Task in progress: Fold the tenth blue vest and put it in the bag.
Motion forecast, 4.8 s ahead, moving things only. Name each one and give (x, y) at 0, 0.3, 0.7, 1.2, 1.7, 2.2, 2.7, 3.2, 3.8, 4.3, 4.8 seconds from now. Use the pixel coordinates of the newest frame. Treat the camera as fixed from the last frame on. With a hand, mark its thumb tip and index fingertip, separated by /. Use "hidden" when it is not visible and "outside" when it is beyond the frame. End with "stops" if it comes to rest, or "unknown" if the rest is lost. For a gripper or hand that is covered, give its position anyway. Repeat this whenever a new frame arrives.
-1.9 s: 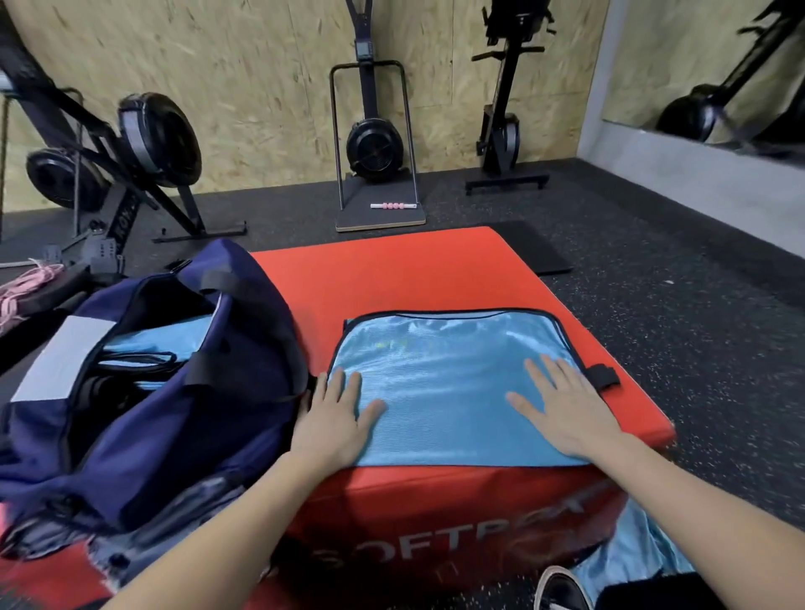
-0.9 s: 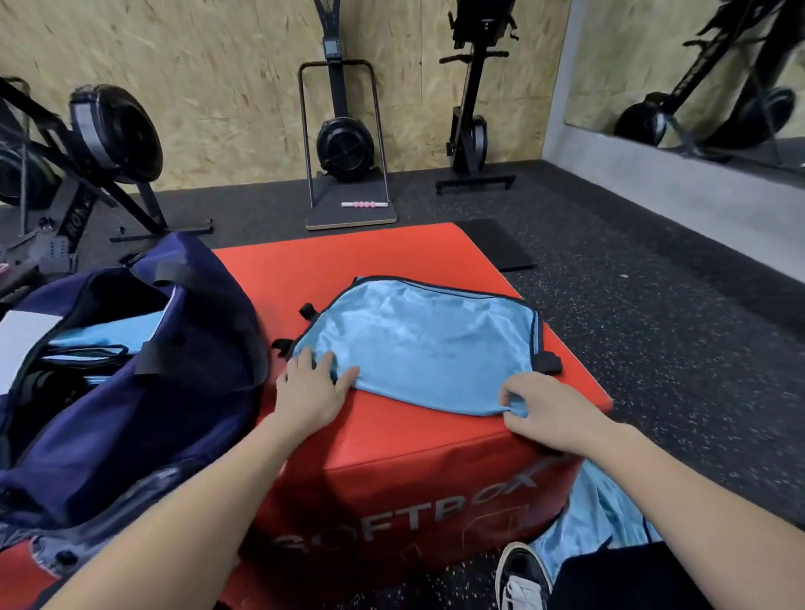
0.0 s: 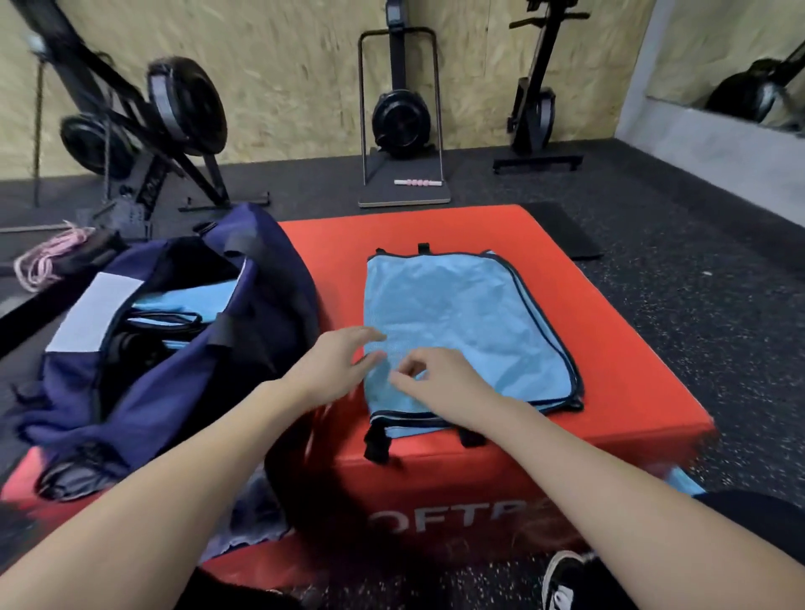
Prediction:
light blue vest with black trim: (460, 337) (452, 345) (463, 356) (468, 368) (475, 397) (462, 355) (453, 359) (452, 356) (456, 359) (469, 356) (465, 364)
left hand: (379, 352)/(380, 335) (392, 424)/(391, 419) (389, 483)/(392, 433) (376, 459)/(372, 455) (376, 392)/(378, 392) (372, 300)/(378, 299) (380, 306)/(370, 297) (380, 292)/(379, 277) (412, 316)/(393, 297) (426, 324)/(417, 312) (457, 312)/(426, 304)
right hand: (391, 379)/(397, 385) (517, 392)/(529, 397) (552, 455)/(548, 429) (563, 435)/(566, 437) (558, 387)/(553, 392) (509, 292)/(505, 294) (458, 294)/(465, 292) (427, 309)/(436, 267) (428, 313)/(426, 294) (481, 298)/(482, 297) (510, 329)/(518, 329)

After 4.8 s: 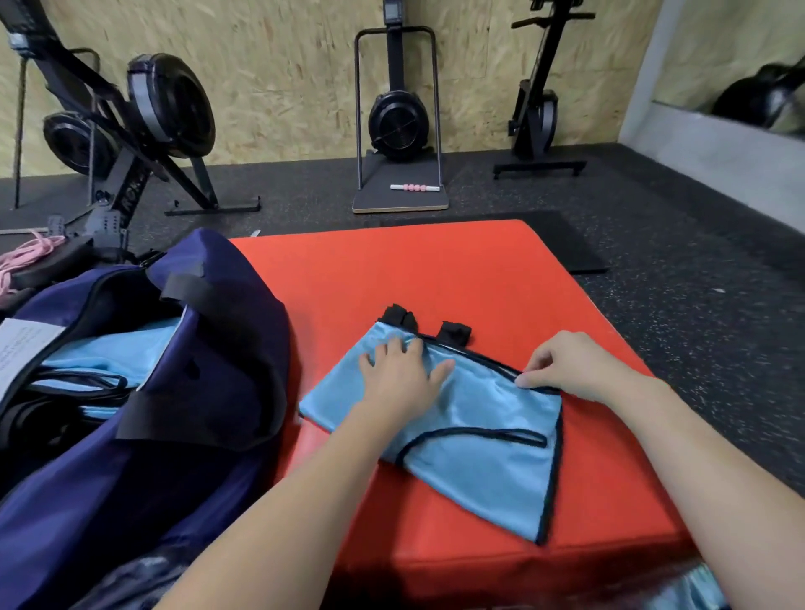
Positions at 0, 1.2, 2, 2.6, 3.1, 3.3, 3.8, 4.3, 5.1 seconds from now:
light blue vest with black trim: (459, 425) (444, 437) (467, 484) (462, 416) (468, 412) (469, 408) (468, 410) (453, 414) (461, 391)
left hand: (450, 360)/(415, 345) (426, 605)/(409, 518) (385, 518)/(385, 521) (382, 358)/(385, 359) (395, 402)/(395, 374) (397, 402)/(400, 379) (405, 384)/(413, 371) (387, 384)/(391, 387) (429, 454)/(424, 437)
right hand: (514, 384)/(524, 385) (528, 573)/(507, 482) (567, 559)/(565, 546) (501, 366)/(501, 367) (498, 367)/(495, 365) (500, 359)/(495, 359) (483, 361)/(491, 335) (487, 411)/(502, 427) (456, 452)/(461, 458)

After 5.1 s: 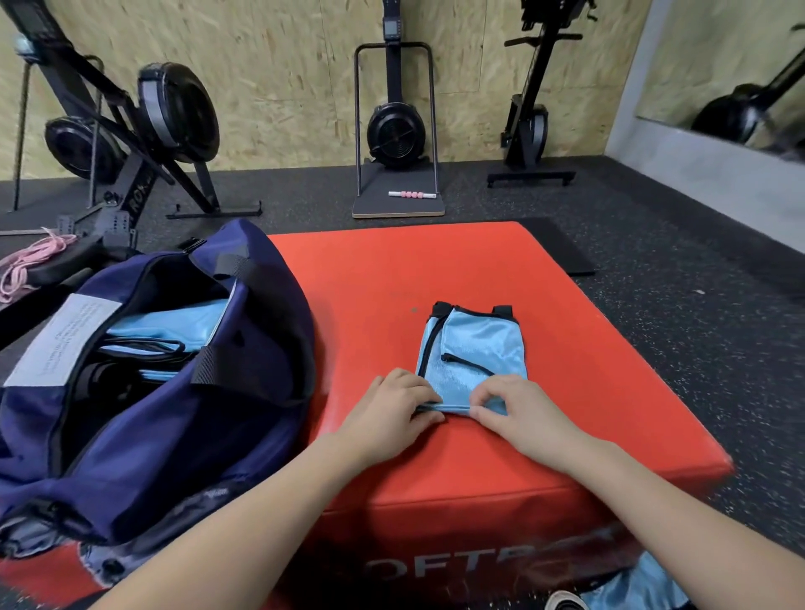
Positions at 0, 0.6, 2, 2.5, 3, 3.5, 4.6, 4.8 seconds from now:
light blue vest with black trim: (472, 358) (482, 414) (475, 408) (461, 415) (388, 382) (163, 386) (14, 315) outside
navy duffel bag: (153, 384) (153, 384) (153, 384) (153, 384) (153, 384) (153, 384) (153, 384) (187, 403)
left hand: (444, 412)/(439, 401) (443, 385)/(438, 393) (466, 395)/(457, 386) (439, 391)/(448, 379) (358, 370)/(372, 335) (194, 378)/(186, 364) (85, 335)/(96, 322) (61, 381)/(93, 391)
right hand: (468, 410)/(473, 414) (519, 397)/(519, 402) (479, 410)/(494, 385) (473, 409)/(456, 390) (442, 379)/(445, 352) (319, 343)/(303, 338) (137, 322)/(147, 327) (55, 416)/(110, 423)

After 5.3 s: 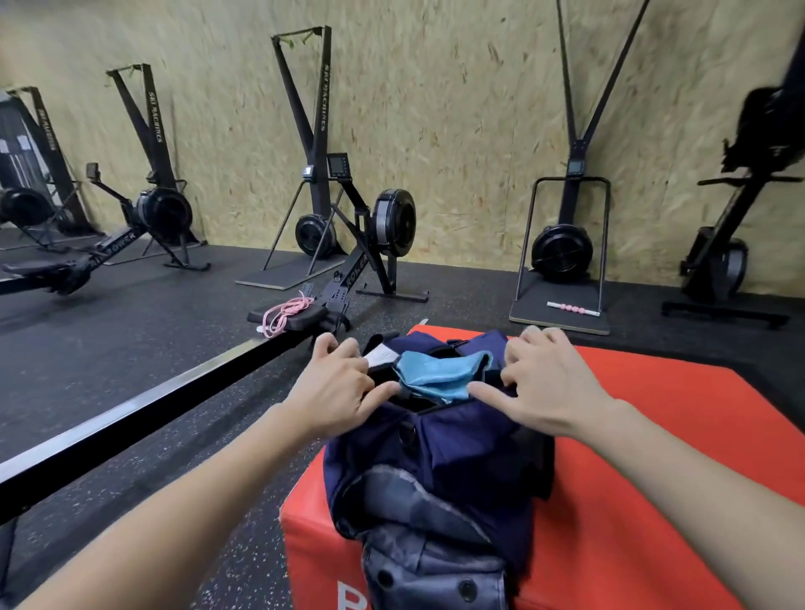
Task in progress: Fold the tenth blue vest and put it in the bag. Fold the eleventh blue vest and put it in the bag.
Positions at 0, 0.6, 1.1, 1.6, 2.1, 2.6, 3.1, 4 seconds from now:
navy duffel bag: (434, 447) (431, 455) (421, 400) (418, 428) (397, 385) stops
left hand: (395, 383)/(355, 399) (398, 364)/(369, 384) (407, 269)/(390, 278) (418, 373)/(393, 344) (715, 544)/(669, 465) outside outside outside
right hand: (470, 386)/(513, 396) (466, 368)/(506, 391) (474, 281)/(505, 296) (479, 359)/(499, 357) (782, 554)/(782, 527) outside outside outside

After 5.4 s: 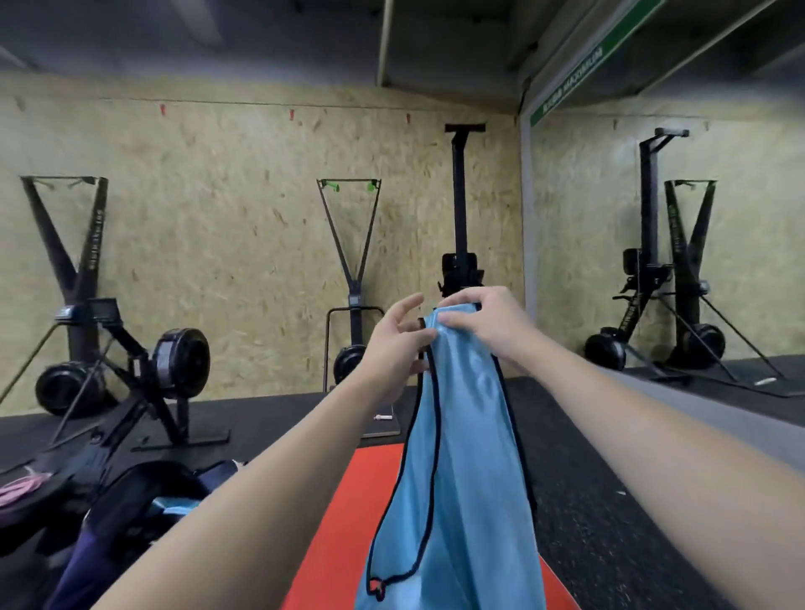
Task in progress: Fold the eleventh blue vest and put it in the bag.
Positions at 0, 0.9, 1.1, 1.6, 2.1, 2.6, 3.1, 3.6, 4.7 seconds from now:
light blue vest with black trim: (459, 484) (413, 458) (394, 453) (363, 443) (380, 468) (384, 552) (384, 552) (374, 555) (375, 558)
left hand: (436, 334)/(427, 298) (356, 426)/(340, 428) (326, 395)/(314, 402) (332, 334)/(328, 357) (350, 352)/(346, 361) (346, 557)/(350, 545) outside/(358, 602) (301, 591)/(317, 576) (321, 592)/(322, 575)
right hand: (439, 314)/(437, 309) (473, 281)/(473, 280) (483, 282)/(483, 279) (442, 322)/(451, 325) (390, 369)/(403, 350) (384, 552)/(386, 543) outside (425, 581)/(418, 580) (335, 587)/(338, 582)

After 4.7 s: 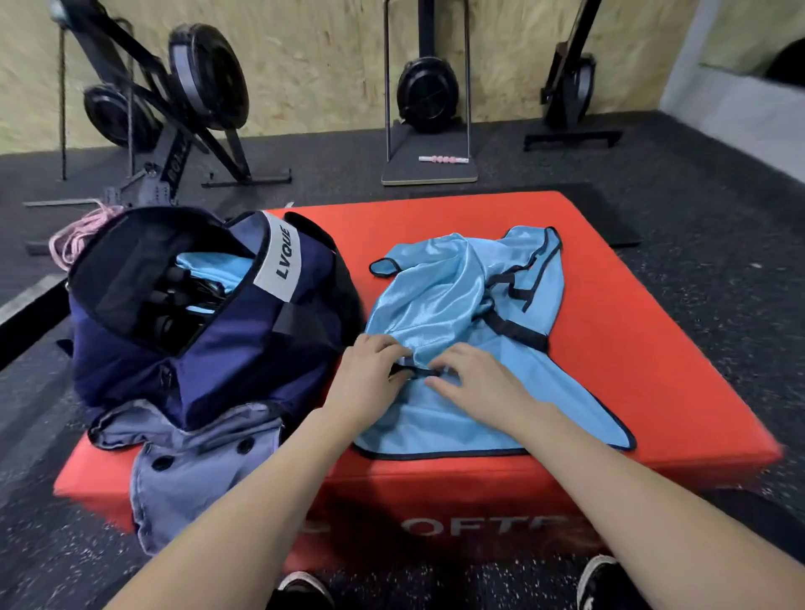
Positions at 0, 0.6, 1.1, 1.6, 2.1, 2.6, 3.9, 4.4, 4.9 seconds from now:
light blue vest with black trim: (472, 340) (468, 340) (473, 339) (479, 344) (480, 354) (472, 357) (575, 137) (546, 190) (501, 332)
left hand: (407, 375)/(408, 358) (420, 332)/(422, 325) (378, 312)/(388, 301) (358, 349)/(374, 343) (365, 445)/(395, 445) (388, 456)/(390, 448) unknown
right hand: (425, 377)/(428, 368) (443, 322)/(441, 322) (547, 301)/(539, 293) (618, 358)/(612, 351) (615, 436)/(613, 432) (606, 461)/(609, 453) unknown

